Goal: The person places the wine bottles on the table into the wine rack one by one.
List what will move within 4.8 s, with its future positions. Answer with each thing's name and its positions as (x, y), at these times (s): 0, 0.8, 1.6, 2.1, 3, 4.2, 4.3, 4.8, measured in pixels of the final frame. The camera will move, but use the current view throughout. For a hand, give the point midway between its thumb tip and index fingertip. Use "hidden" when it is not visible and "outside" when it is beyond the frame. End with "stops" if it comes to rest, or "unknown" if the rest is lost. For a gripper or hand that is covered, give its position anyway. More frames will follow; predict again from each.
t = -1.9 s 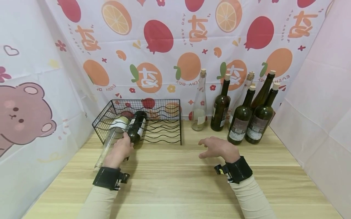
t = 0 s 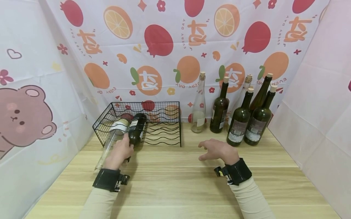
left hand: (120, 139) (121, 151) stops
right hand: (190, 155) (190, 154) (190, 154) (190, 154) (190, 154) (189, 154) (189, 154) (208, 141)

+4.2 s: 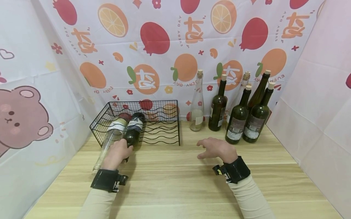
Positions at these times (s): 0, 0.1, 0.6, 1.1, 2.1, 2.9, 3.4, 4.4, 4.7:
green wine bottle with brown label: (238, 120) (238, 120) (238, 120) (238, 120) (235, 120) (207, 128) (190, 145) (179, 158) (178, 157)
left hand: (119, 150) (119, 151) (119, 150) (121, 145) (132, 142) (139, 142) (146, 140) (154, 169) (152, 167)
right hand: (188, 153) (188, 153) (207, 139) (230, 132) (226, 123) (201, 131) (188, 145) (178, 158) (175, 157)

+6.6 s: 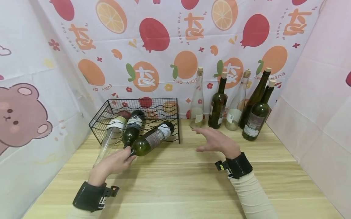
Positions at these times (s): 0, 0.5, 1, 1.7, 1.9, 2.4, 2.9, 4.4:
green wine bottle with brown label: (149, 142) (150, 139) (151, 136) (153, 133) stops
left hand: (124, 159) (127, 152) (129, 148) (136, 151) (137, 150) (137, 148) (137, 146) (140, 150)

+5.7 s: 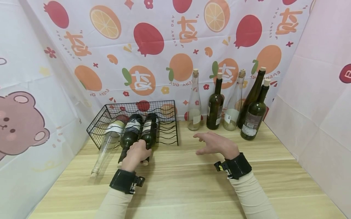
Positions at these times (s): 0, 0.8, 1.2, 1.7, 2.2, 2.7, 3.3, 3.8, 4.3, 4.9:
left hand: (138, 152) (138, 153) (138, 152) (138, 152) (138, 151) (138, 150) (137, 151) (138, 152) (141, 146) (146, 142)

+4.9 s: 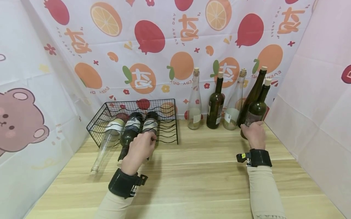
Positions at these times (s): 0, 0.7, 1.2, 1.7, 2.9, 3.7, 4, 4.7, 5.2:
green wine bottle with brown label: (256, 114) (256, 115) (253, 106) (233, 107) (194, 130) (190, 139) (186, 144) (177, 151) (170, 153)
left hand: (146, 141) (146, 141) (146, 141) (146, 141) (150, 139) (154, 144) (157, 150) (159, 164) (149, 165)
right hand: (245, 123) (245, 123) (243, 116) (224, 117) (198, 133) (196, 138) (193, 141) (185, 146) (181, 145)

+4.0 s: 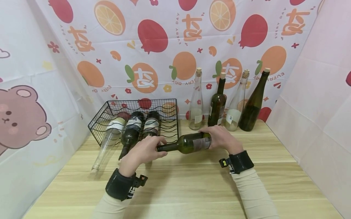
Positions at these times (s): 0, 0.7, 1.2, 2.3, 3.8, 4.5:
green wine bottle with brown label: (188, 144) (179, 152) (172, 153) (151, 151) (155, 144) (160, 150)
left hand: (158, 150) (160, 164) (150, 165) (127, 164) (135, 161) (142, 172)
right hand: (194, 141) (187, 147) (182, 145) (188, 135) (187, 137) (188, 138)

